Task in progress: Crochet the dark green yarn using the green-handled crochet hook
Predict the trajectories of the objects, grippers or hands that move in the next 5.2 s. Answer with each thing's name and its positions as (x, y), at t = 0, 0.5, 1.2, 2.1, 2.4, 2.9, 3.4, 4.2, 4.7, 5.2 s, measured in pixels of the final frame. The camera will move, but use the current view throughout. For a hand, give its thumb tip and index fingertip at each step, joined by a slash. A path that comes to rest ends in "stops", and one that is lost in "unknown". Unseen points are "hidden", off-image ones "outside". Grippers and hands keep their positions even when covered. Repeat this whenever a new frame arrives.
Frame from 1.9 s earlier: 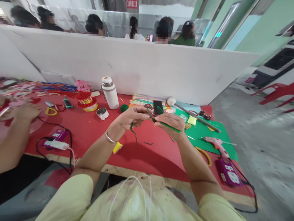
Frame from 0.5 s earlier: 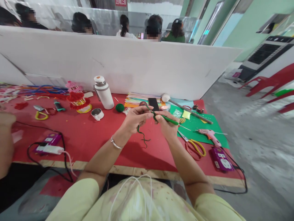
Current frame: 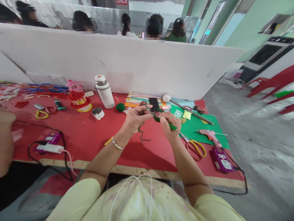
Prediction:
green-handled crochet hook: (169, 124) (167, 127) (163, 126) (169, 130) (174, 129) (170, 126) (166, 127) (164, 127) (170, 124) (172, 126)
dark green crocheted yarn piece: (156, 118) (154, 119) (152, 118) (154, 122) (155, 124) (156, 121) (152, 119) (153, 118) (152, 126) (154, 130)
left hand: (155, 117)/(152, 107) (155, 117)/(153, 107) (151, 118)/(151, 110) (150, 120)/(152, 115) (150, 123)/(153, 118) (154, 118)/(155, 111) (151, 116)/(152, 111) (153, 117)/(152, 112) (152, 121)/(154, 116) (153, 123)/(156, 117)
right hand: (160, 118)/(157, 119) (157, 118)/(155, 122) (153, 125)/(151, 120) (159, 127)/(155, 121) (162, 126)/(157, 124) (160, 119)/(155, 120) (156, 121)/(152, 117) (154, 123)/(152, 116) (159, 127)/(154, 120) (161, 128)/(156, 120)

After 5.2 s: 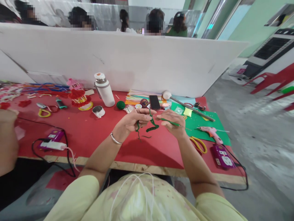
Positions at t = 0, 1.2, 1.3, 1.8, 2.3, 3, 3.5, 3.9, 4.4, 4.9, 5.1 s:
green-handled crochet hook: (171, 122) (169, 120) (166, 119) (164, 118) (161, 115) (170, 123) (173, 124) (172, 123) (164, 127) (170, 125) (170, 125)
dark green crocheted yarn piece: (153, 126) (154, 123) (154, 124) (152, 121) (147, 119) (154, 118) (155, 119) (155, 118) (155, 117) (154, 120) (155, 121)
left hand: (152, 119)/(155, 113) (157, 118)/(156, 117) (156, 117)/(153, 117) (153, 114)/(150, 114) (149, 111)/(146, 111) (154, 118)/(153, 115) (151, 109)/(152, 106) (156, 117)/(152, 103) (157, 116)/(152, 103) (154, 120)/(156, 110) (156, 120)/(156, 108)
right hand: (160, 124)/(156, 117) (161, 117)/(158, 116) (156, 120)/(155, 116) (150, 120)/(149, 119) (154, 124)/(154, 112) (161, 115)/(154, 123) (163, 113)/(157, 123) (163, 113)/(156, 122) (158, 118)/(155, 120) (164, 119)/(156, 124) (163, 119)/(156, 124)

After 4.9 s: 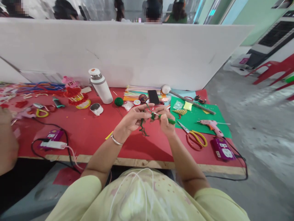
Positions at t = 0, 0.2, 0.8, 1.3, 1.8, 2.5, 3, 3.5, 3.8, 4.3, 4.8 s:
green-handled crochet hook: (168, 120) (169, 120) (171, 123) (178, 125) (173, 118) (165, 121) (164, 118) (164, 117) (165, 116) (170, 117) (171, 116)
dark green crocheted yarn piece: (153, 116) (153, 117) (152, 127) (151, 130) (157, 119) (153, 117) (153, 121) stops
left hand: (152, 116)/(154, 105) (153, 116)/(154, 103) (152, 120)/(156, 109) (152, 123)/(158, 114) (157, 116)/(156, 105) (155, 116)/(150, 101) (151, 121)/(155, 112) (150, 122)/(153, 114) stops
right hand: (162, 114)/(154, 119) (161, 114)/(155, 120) (157, 126)/(156, 121) (162, 126)/(160, 125) (166, 110)/(159, 118) (157, 113)/(154, 123) (161, 110)/(157, 122) (160, 110)/(159, 121) (160, 112)/(158, 122) stops

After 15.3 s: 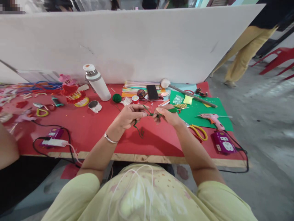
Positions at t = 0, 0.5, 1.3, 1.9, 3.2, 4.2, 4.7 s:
green-handled crochet hook: (169, 111) (168, 115) (159, 124) (164, 122) (165, 113) (165, 113) (160, 118)
dark green crocheted yarn piece: (151, 114) (151, 112) (147, 114) (148, 115) (150, 109) stops
left hand: (147, 116)/(148, 108) (148, 112)/(147, 105) (144, 115)/(145, 110) (144, 116)/(146, 111) (150, 110)/(149, 104) (151, 110)/(150, 105) (151, 107)/(150, 102)
right hand: (156, 108)/(153, 116) (154, 109)/(154, 118) (148, 121)/(148, 117) (153, 121)/(149, 120) (160, 103)/(153, 113) (160, 102)/(153, 107) (156, 109)/(152, 111)

